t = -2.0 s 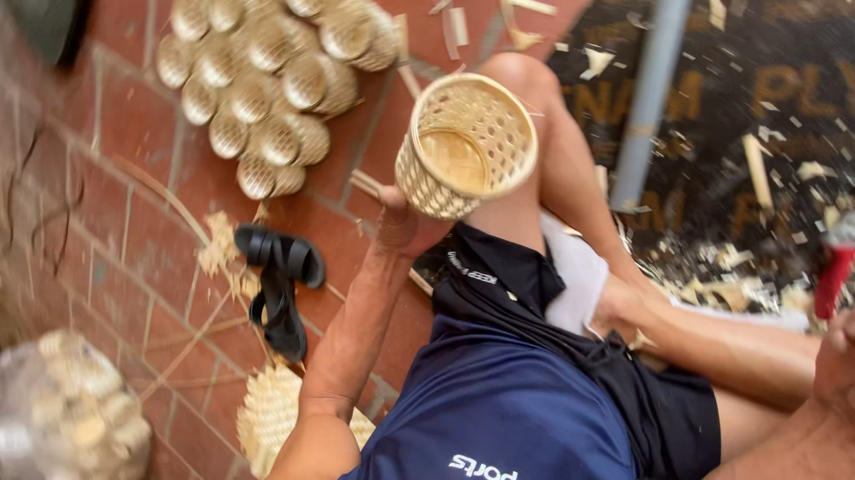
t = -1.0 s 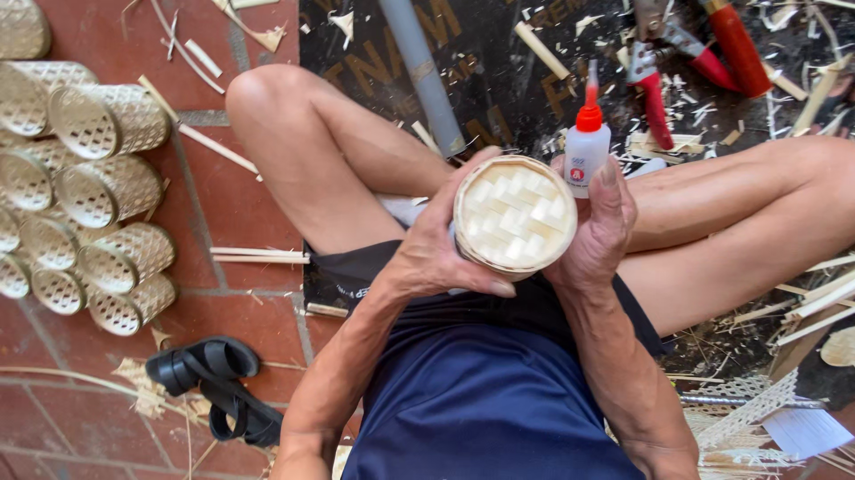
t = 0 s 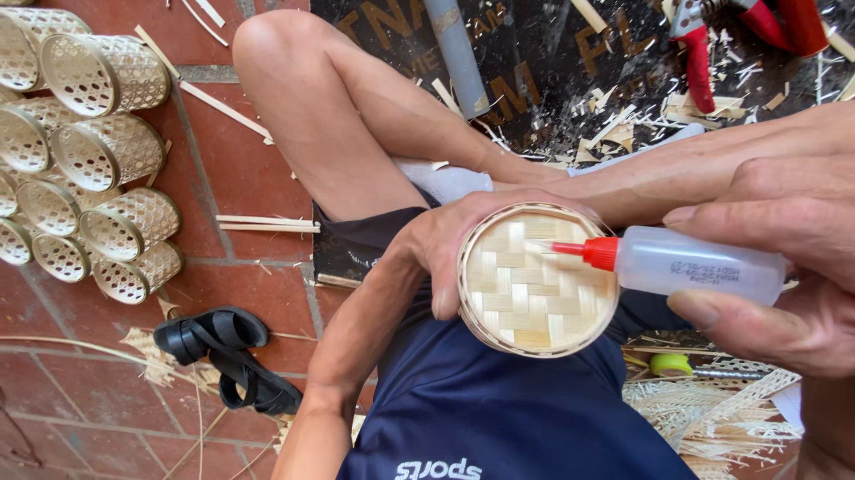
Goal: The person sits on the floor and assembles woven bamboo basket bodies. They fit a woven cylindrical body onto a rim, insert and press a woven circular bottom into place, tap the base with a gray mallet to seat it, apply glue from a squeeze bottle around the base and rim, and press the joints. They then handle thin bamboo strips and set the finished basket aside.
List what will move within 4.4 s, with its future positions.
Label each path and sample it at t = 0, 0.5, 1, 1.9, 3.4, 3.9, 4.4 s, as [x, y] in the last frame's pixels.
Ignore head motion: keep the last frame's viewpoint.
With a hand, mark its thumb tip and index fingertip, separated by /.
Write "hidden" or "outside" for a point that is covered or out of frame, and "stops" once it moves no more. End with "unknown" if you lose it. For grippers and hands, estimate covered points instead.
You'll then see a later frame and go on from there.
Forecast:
woven bamboo basket with base: [538, 279] [551, 305] [497, 191] [579, 206] [197, 230] [135, 109] outside
glue bottle with red nozzle: [681, 265] [651, 274] [705, 267] [656, 336] hidden [738, 83] outside
left hand: [429, 303]/[564, 230] [439, 329]/[590, 241] [502, 194]/[483, 175] [583, 246]/[539, 159] [222, 223]/[179, 215] unknown
right hand: [655, 287]/[651, 206] [643, 287]/[643, 222] [689, 283]/[727, 216] [642, 367]/[655, 296] [681, 64]/[669, 69] [765, 92]/[732, 93] outside

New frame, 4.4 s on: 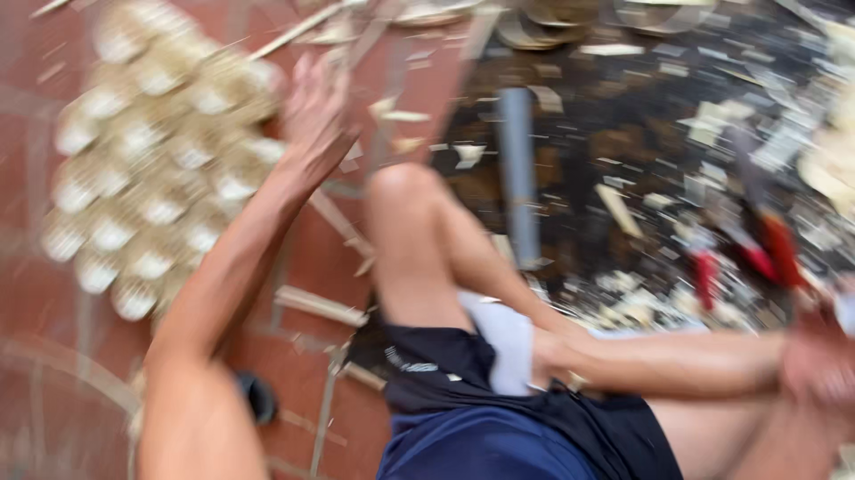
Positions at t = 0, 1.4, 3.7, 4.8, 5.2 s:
glue bottle with red nozzle: [844, 309] outside hidden hidden hidden
gray plastic pipe: [518, 177] [627, 197] [729, 232] stops
woven bamboo mesh strip: hidden hidden [468, 185] [541, 185] [530, 198]
left hand: [341, 116]/[339, 72] [613, 259]/[622, 212] [530, 227]/[548, 204] [593, 239]/[610, 218] [585, 266]/[592, 236]
right hand: outside outside [812, 349]/[814, 348] [782, 332]/[814, 323] [636, 279]/[658, 256]

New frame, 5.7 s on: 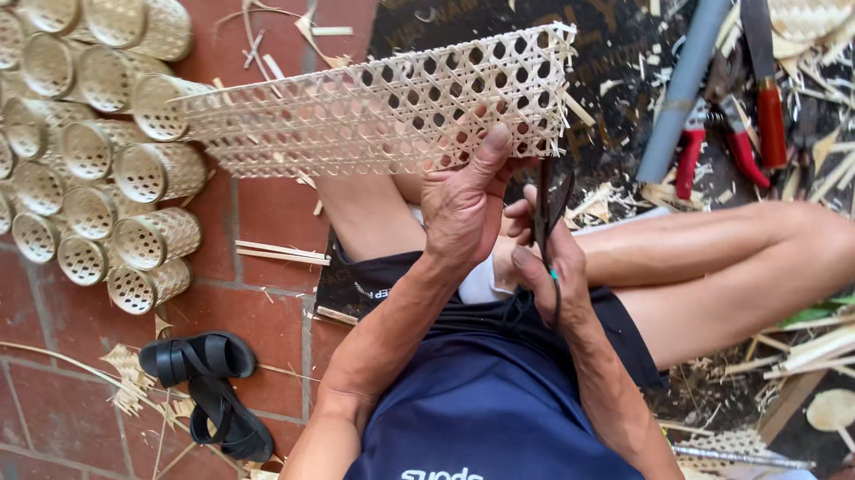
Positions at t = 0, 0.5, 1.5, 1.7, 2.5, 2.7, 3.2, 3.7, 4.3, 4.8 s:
woven bamboo mesh strip: [394, 109] [416, 137] [434, 170] [435, 171] [513, 167] [509, 179] [460, 191] [507, 174] [544, 193] [384, 183]
black metal scissors: [548, 220] [565, 226] [580, 220] [577, 214] [719, 348] [606, 270] [610, 272] [811, 383] hidden hidden
left hand: [492, 139]/[490, 104] [517, 176]/[510, 141] [523, 208]/[521, 177] [523, 212]/[524, 183] [533, 226]/[557, 185] [564, 246]/[579, 206] [556, 248]/[552, 212] [557, 230]/[562, 206] [546, 249]/[566, 213] [377, 181]/[378, 151]
right hand: [519, 248]/[532, 187] [530, 257]/[535, 204] [546, 248]/[538, 236] [548, 247]/[543, 231] [715, 333]/[741, 312] [574, 292]/[584, 266] [574, 286]/[572, 278] [785, 338]/[801, 325] [739, 336]/[764, 329] [467, 280]/[462, 259]

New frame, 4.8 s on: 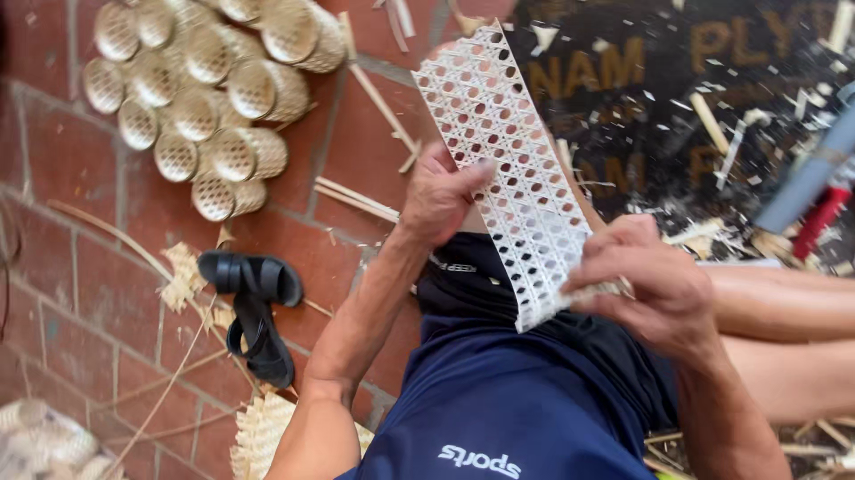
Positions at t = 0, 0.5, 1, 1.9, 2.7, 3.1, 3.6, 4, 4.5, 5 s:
woven bamboo mesh strip: [505, 173] [473, 193] [471, 201] [464, 179] [463, 184] [465, 187] [456, 186] [459, 184] [459, 185] [465, 209]
left hand: [492, 169]/[500, 137] [449, 201]/[476, 174] [474, 251]/[483, 208] [456, 207]/[466, 194] [461, 209]/[473, 225] [458, 201]/[478, 199] [453, 196]/[474, 189] [448, 195]/[470, 208] [440, 211]/[463, 212] [468, 246]/[481, 233]
right hand: [572, 300]/[571, 276] [480, 188]/[479, 181] [496, 184]/[480, 189] [487, 192]/[492, 163] [454, 214]/[448, 171] [459, 228]/[464, 162] [456, 227]/[450, 165] [459, 222]/[448, 170] [466, 229]/[463, 162] [475, 251]/[477, 169]

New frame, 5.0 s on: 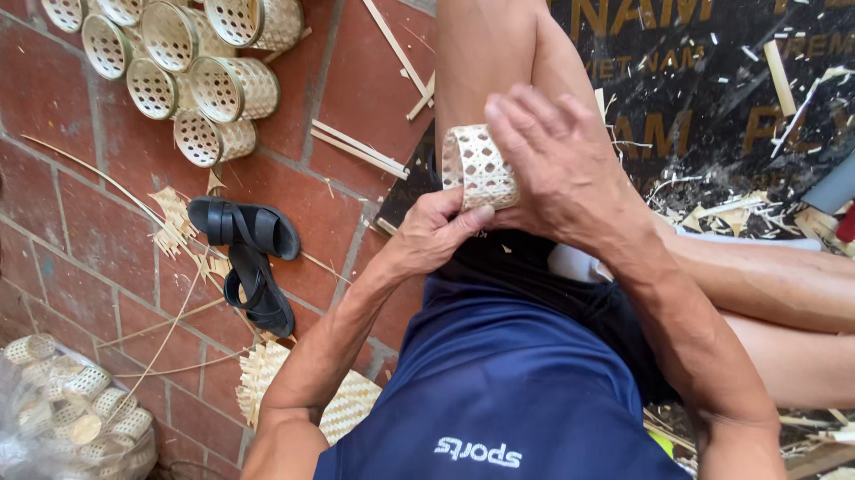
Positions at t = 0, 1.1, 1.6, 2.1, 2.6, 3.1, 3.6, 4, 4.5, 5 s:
woven bamboo mesh strip: [484, 167] [508, 126] [528, 141] [475, 138] [850, 15] outside outside outside outside [814, 28]
thin bamboo rim ring: hidden hidden hidden hidden hidden hidden hidden hidden outside [818, 34]
left hand: [484, 208]/[499, 193] [455, 159]/[491, 131] [522, 189]/[495, 100] [490, 161]/[473, 90] outside [846, 75]/outside outside [793, 55]/outside [780, 67]/outside [798, 77]/outside
right hand: [493, 216]/[502, 120] [573, 172]/[590, 133] [508, 172]/[511, 173] [458, 159]/[485, 59] [772, 48]/outside [739, 76]/outside [785, 67]/outside outside outside outside

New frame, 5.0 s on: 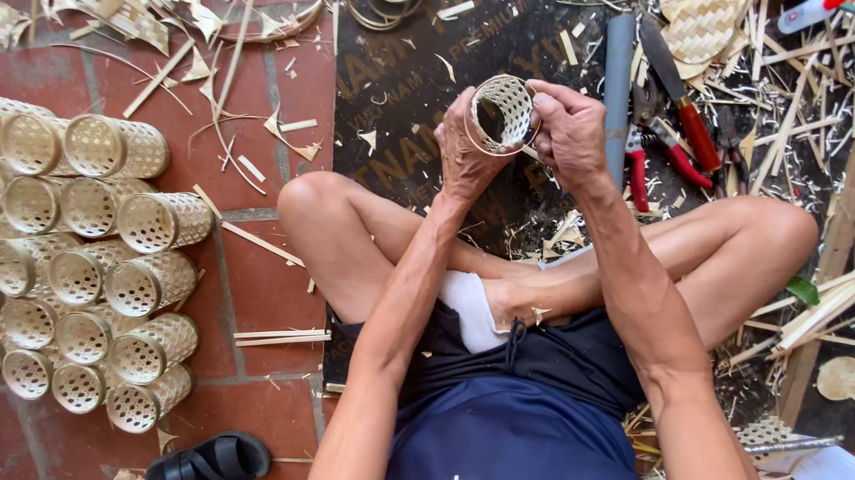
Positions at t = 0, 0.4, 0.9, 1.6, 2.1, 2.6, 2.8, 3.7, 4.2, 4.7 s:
woven bamboo mesh strip: [502, 113] [505, 119] [495, 124] [491, 139] [494, 141] [497, 136] [493, 143] [493, 148] [498, 146] [492, 129]
thin bamboo rim ring: [502, 117] [507, 117] [496, 122] [491, 137] [494, 139] [497, 138] [491, 147] [491, 152] [496, 140] [474, 109]
left hand: [521, 136]/[469, 88] [526, 137]/[471, 93] [463, 147]/[463, 99] [463, 113]/[474, 104] [473, 105]/[478, 101] [468, 118]/[473, 119] [463, 137]/[465, 129] [458, 146]/[463, 140] [449, 127]/[463, 134] [466, 151]/[459, 137]
right hand: [542, 98]/[531, 87] [534, 96]/[534, 84] [526, 94]/[524, 105] [509, 109]/[508, 108] [514, 106]/[509, 111] [504, 159]/[509, 126] [504, 164]/[510, 124] [516, 147]/[510, 140] [535, 129]/[519, 138] [524, 116]/[515, 105]

